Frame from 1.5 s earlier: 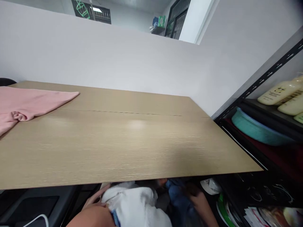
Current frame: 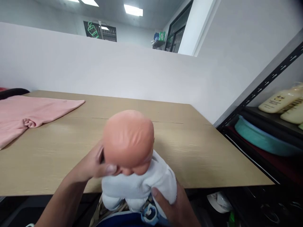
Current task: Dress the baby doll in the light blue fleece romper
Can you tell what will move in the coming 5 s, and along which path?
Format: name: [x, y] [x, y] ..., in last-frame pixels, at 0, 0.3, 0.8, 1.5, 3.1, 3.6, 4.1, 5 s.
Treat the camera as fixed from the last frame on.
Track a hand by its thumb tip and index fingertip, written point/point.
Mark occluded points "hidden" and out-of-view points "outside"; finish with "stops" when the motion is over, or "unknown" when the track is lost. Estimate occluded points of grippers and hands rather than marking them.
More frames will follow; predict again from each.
baby doll in white clothes: [134, 180] [133, 165] [136, 146] [136, 130] [137, 127] stops
light blue fleece romper: [151, 214] [151, 214] hidden hidden hidden hidden [152, 192] [132, 181]
right hand: [154, 191]/[156, 165] [155, 157]/[155, 153] [153, 135]/[152, 136] [157, 129]/[155, 129] unknown

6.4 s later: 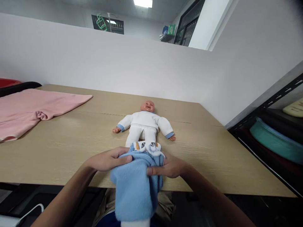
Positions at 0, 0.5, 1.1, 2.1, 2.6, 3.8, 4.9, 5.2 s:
light blue fleece romper: [137, 180] [137, 173] [138, 172] [137, 165] [140, 154] [150, 157] [152, 156] [157, 167]
left hand: [131, 160]/[136, 163] [124, 161]/[133, 163] [132, 172]/[134, 165] [124, 158]/[126, 146] [123, 148]/[126, 145] [151, 148]/[152, 148] [158, 162]/[158, 160] [151, 163]/[153, 156]
right hand: [145, 177]/[132, 156] [145, 166]/[134, 157] [138, 163]/[134, 159] [135, 163]/[132, 154] [142, 149]/[142, 143] [160, 154]/[154, 150] [164, 161]/[164, 155] [162, 171]/[161, 162]

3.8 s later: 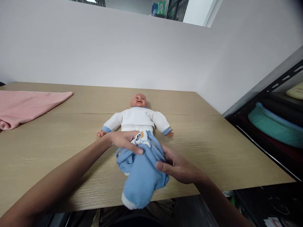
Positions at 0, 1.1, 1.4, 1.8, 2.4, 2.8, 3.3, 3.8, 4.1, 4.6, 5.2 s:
light blue fleece romper: [143, 167] [147, 164] [153, 174] [153, 175] [142, 162] [142, 161] [141, 153] [141, 156] [139, 149] [136, 136] [138, 139]
left hand: [143, 157]/[146, 153] [154, 175]/[154, 169] [146, 170]/[149, 161] [147, 173]/[150, 161] [152, 166]/[149, 164] [152, 168]/[146, 148] [127, 147]/[126, 148] [128, 155]/[127, 153] [127, 139]/[126, 140] [131, 121]/[128, 122] [122, 128]/[126, 126]
right hand: [156, 165]/[149, 156] [162, 167]/[161, 158] [159, 179]/[158, 166] [162, 179]/[160, 168] [163, 161]/[161, 154] [157, 157]/[156, 153] [153, 136]/[152, 136] [149, 139]/[149, 136] [147, 134]/[148, 132] [147, 122]/[147, 121] [157, 128]/[152, 129]

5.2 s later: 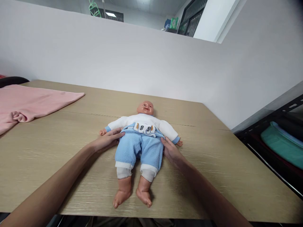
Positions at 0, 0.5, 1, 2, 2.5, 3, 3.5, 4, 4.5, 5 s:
baby doll in white clothes: [143, 132] [143, 132] [143, 132] [143, 132] [143, 132] [140, 122] [142, 130] stops
light blue fleece romper: [141, 146] [144, 145] [143, 141] [144, 141] [143, 140] [140, 136] [139, 138] [139, 143] [140, 142] [144, 142]
left hand: [126, 133]/[130, 131] [130, 130]/[134, 126] [135, 127]/[134, 129] [131, 123]/[132, 125] [126, 121]/[126, 124] [124, 127]/[125, 127] [122, 114]/[123, 117] [126, 114]/[126, 118] unknown
right hand: [161, 137]/[155, 136] [159, 135]/[160, 135] [155, 122]/[155, 126] unknown

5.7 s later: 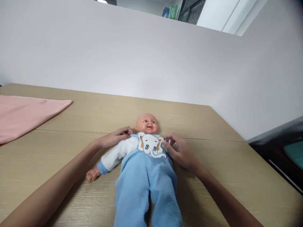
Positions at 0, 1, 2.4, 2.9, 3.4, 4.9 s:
left hand: [131, 137]/[132, 138] [174, 155]/[176, 155] [163, 137]/[162, 137] [159, 138]/[162, 132] [160, 139]/[162, 135] [127, 156]/[129, 149]
right hand: [164, 142]/[164, 142] [176, 151]/[179, 143] [169, 133]/[164, 140] [164, 140]/[162, 135] [180, 151]/[176, 143] [174, 154]/[172, 151]

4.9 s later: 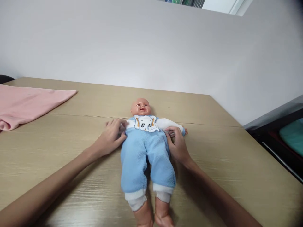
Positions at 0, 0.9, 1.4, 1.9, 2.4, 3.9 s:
baby doll in white clothes: [144, 137] [146, 138] [146, 138] [146, 138] [145, 135] [120, 125]
light blue fleece romper: [146, 151] [146, 152] [145, 152] [147, 154] [144, 155] [110, 150]
left hand: [125, 132]/[127, 127] [124, 209]/[124, 189] [121, 203]/[115, 188] [177, 143]/[173, 132] [179, 128]/[180, 121] [97, 96]/[100, 93]
right hand: [168, 132]/[166, 130] [167, 200]/[157, 194] [173, 201]/[173, 184] [175, 191]/[172, 179] [182, 176]/[177, 168] [126, 126]/[127, 118]

